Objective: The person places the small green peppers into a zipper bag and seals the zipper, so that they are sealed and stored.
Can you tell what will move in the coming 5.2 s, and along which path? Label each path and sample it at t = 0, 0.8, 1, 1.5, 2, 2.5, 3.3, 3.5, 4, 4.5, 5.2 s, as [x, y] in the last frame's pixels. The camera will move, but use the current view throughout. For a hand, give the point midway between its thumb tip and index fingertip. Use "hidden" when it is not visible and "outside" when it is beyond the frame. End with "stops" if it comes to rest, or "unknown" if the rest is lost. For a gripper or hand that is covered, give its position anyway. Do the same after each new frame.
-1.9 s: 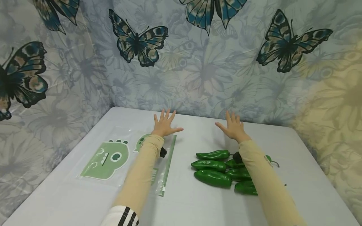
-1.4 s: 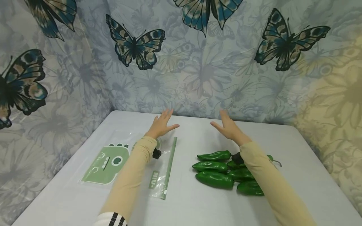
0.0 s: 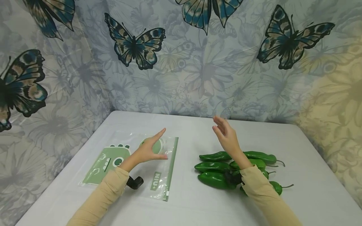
left hand: [171, 143] [169, 159] [168, 161] [168, 165] stops
right hand: [220, 122] [218, 129] [216, 132] [206, 136] [198, 139] [183, 154] [181, 166] [177, 166] [173, 164] stops

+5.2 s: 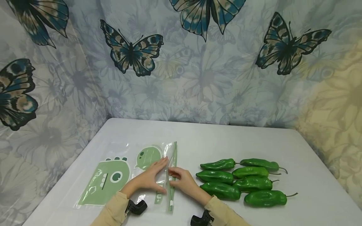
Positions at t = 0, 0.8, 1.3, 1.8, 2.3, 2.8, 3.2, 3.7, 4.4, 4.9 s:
left hand: [172, 175] [174, 177] [172, 174] [170, 171] [168, 169] [166, 168] [165, 167] [163, 164] stops
right hand: [173, 176] [171, 176] [171, 175] [173, 173] [170, 167] [169, 167] [169, 169] stops

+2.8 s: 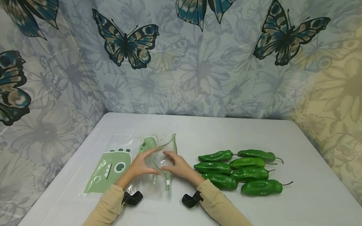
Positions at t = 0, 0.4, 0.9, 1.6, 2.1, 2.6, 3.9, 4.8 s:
left hand: [164, 162] [163, 161] [161, 157] [161, 157] [163, 157] [164, 158] [158, 152] [156, 152]
right hand: [167, 160] [167, 162] [168, 162] [168, 164] [167, 165] [167, 164] [174, 151] [176, 147]

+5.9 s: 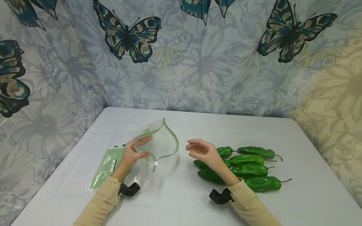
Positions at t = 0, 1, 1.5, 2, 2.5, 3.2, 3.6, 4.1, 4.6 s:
right hand: [193, 148] [218, 162] [227, 168] [231, 171] [233, 176] [234, 181] [233, 180] stops

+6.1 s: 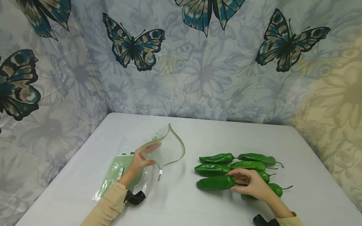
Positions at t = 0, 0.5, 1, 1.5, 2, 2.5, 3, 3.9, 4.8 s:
plump green pepper: [216, 183] [220, 181] [220, 178] [220, 179] [222, 179] [222, 178] [221, 177] [219, 179] [218, 173]
right hand: [235, 182] [236, 179] [237, 176] [235, 176] [235, 173] [234, 174] [235, 173] [234, 173] [230, 165]

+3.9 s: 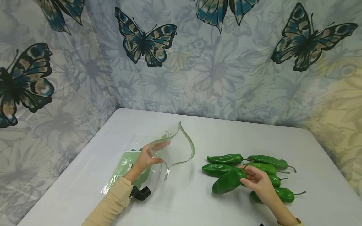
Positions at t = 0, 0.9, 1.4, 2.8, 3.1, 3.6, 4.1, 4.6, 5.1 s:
plump green pepper: [229, 181] [228, 175] [221, 167] [205, 151] [201, 149] [197, 143] [190, 149] [181, 153] [180, 156]
right hand: [245, 176] [241, 168] [235, 158] [219, 146] [216, 143] [215, 138] [208, 145] [198, 151] [193, 152]

